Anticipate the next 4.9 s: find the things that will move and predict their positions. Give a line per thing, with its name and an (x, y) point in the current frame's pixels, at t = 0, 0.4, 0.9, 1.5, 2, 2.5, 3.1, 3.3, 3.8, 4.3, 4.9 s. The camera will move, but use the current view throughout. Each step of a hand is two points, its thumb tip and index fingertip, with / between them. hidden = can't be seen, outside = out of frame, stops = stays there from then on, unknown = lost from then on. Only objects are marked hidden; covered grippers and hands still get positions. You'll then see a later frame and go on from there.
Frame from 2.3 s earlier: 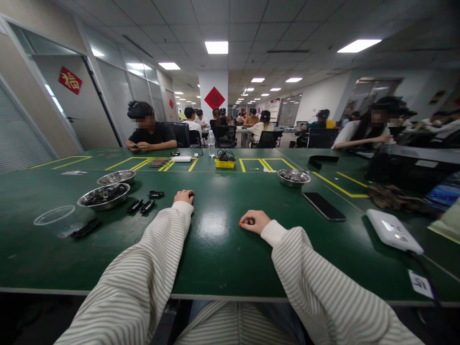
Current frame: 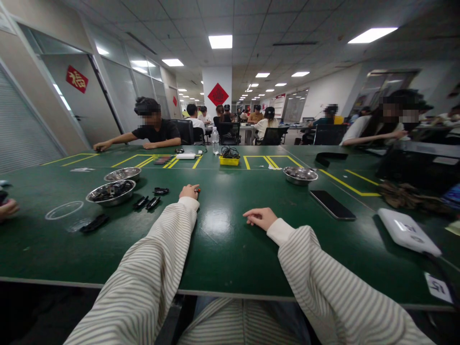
small black connector with metal end: hidden hidden hidden (196, 193) (196, 193) (196, 193) (210, 200) (228, 210) (237, 217) stops
small orange-tipped connector: hidden hidden hidden (241, 216) (248, 221) (249, 221) (256, 217) (253, 217) (252, 218) stops
left hand: (197, 193)/(199, 187) (204, 192)/(204, 192) (203, 193)/(205, 192) (246, 223)/(247, 220) (247, 225)/(246, 223) (226, 202)/(228, 197) (215, 203)/(215, 201) (233, 214)/(233, 212) (243, 221)/(244, 219) (244, 219)/(245, 215) (243, 219)/(244, 215)
right hand: (249, 218)/(243, 217) (249, 218)/(243, 217) (250, 218)/(244, 219) (253, 212)/(249, 213) (249, 224)/(247, 221) (247, 224)/(245, 221) (253, 220)/(253, 220) (250, 220)/(253, 219) (247, 222)/(248, 220) (248, 219)/(246, 215) (248, 217)/(247, 214)

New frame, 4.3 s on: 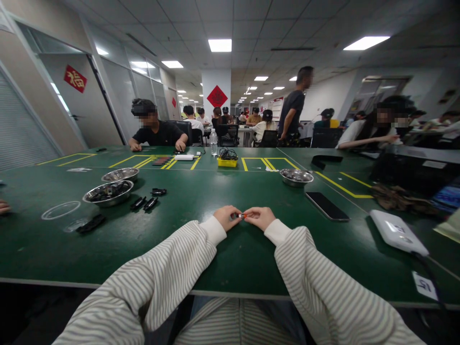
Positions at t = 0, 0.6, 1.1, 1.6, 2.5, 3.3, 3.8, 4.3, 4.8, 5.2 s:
small black connector with metal end: (236, 216) (236, 216) (236, 217) hidden hidden (197, 194) (197, 194) (201, 196) (237, 213) (237, 213)
small orange-tipped connector: (245, 216) (246, 216) (246, 216) (244, 216) hidden (235, 214) (247, 220) (248, 221) (247, 214) (247, 214)
left hand: (241, 219)/(242, 216) (240, 219)/(241, 216) (241, 220)/(242, 217) (242, 220)/(246, 215) (201, 195)/(201, 193) (238, 217)/(240, 215) (229, 206)/(229, 200) (204, 199)/(206, 196) (242, 219)/(245, 213) (241, 218)/(244, 211)

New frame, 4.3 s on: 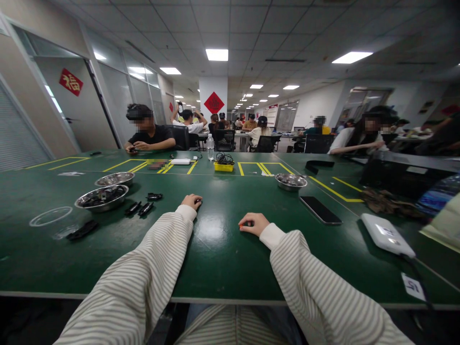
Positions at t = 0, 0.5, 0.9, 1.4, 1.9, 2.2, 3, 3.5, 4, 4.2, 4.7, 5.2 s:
small black connector with metal end: (197, 201) (233, 218) (233, 218) (233, 219) (226, 210) (217, 207) (196, 199) (196, 199) (209, 206) (215, 209) (233, 218) (233, 219)
small orange-tipped connector: (244, 225) (243, 219) (243, 218) (242, 220) (231, 209) hidden hidden (241, 225) (245, 226) (245, 226) (244, 220) (243, 220)
left hand: (201, 204)/(202, 200) (238, 224)/(241, 218) (237, 223)/(240, 216) (238, 224)/(240, 217) (229, 211)/(232, 208) (201, 200)/(203, 200) (217, 209)/(219, 208) (240, 229)/(238, 228) (209, 204)/(212, 197) (200, 203)/(200, 199) (234, 223)/(238, 216) (239, 224)/(241, 219)
right hand: (240, 230)/(239, 226) (243, 222)/(240, 218) (242, 222)/(241, 219) (241, 223)/(241, 220) (242, 222)/(238, 212) (244, 222)/(238, 214) (244, 221)/(239, 219) (241, 228)/(240, 226) (240, 231)/(242, 228) (241, 230)/(241, 227) (242, 223)/(242, 222) (242, 223)/(241, 221)

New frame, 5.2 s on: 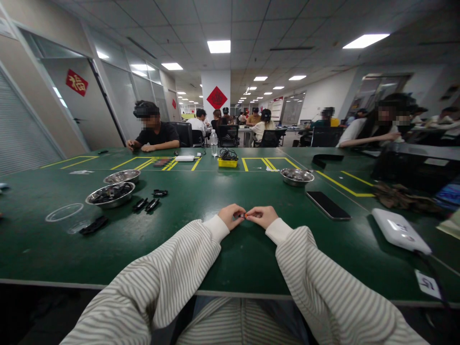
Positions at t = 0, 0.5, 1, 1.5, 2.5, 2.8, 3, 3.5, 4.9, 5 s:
small black connector with metal end: (238, 215) hidden hidden hidden (200, 194) (211, 199) (218, 202) (241, 212) hidden hidden
left hand: (243, 219)/(246, 215) (243, 216)/(246, 213) (202, 195)/(204, 193) (214, 199)/(214, 197) (248, 220)/(247, 219) (211, 195)/(213, 190) (205, 196)/(206, 194) (244, 217)/(248, 212) (195, 196)/(195, 193) (196, 196)/(196, 194)
right hand: (247, 218)/(246, 216) (249, 215)/(248, 214) (248, 217)/(247, 218) (248, 217)/(246, 219) (248, 222)/(247, 218) (248, 221)/(247, 219) (248, 220)/(246, 218) (249, 215)/(247, 212) (320, 207)/(336, 207) (320, 207)/(335, 206)

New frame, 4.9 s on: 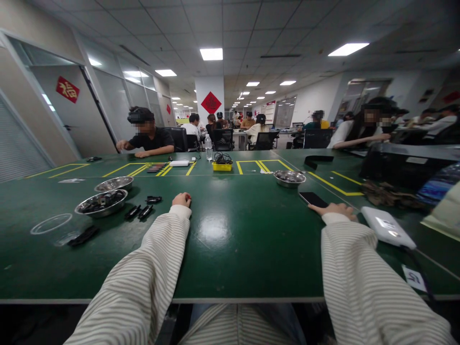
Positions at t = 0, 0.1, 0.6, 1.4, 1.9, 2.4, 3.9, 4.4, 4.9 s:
smartphone: (318, 203) (318, 203) (326, 194) (330, 190) (323, 196) (318, 201) (319, 203) (321, 202) (324, 200)
right hand: (311, 207)/(326, 207) (312, 207)/(326, 206) (317, 197)/(331, 199) (325, 197)/(333, 187) unknown

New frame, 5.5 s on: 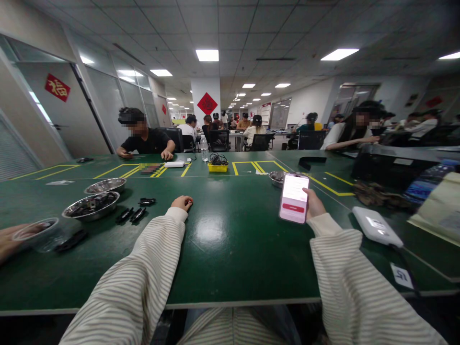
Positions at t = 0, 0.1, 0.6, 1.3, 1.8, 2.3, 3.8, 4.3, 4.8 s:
smartphone: (294, 198) (293, 199) (306, 202) (313, 202) (316, 202) hidden hidden (317, 205) (318, 208)
left hand: (191, 204)/(192, 202) (191, 204)/(192, 202) (190, 204)/(191, 202) (190, 204)/(191, 202) (190, 204)/(191, 202) (189, 204)/(191, 202) (190, 204)/(191, 202) (190, 204)/(193, 203) (226, 217)/(230, 215)
right hand: (300, 190)/(291, 188) (298, 192)/(290, 189) (315, 190)/(305, 188) (324, 194)/(316, 188) (322, 203)/(316, 192) unknown

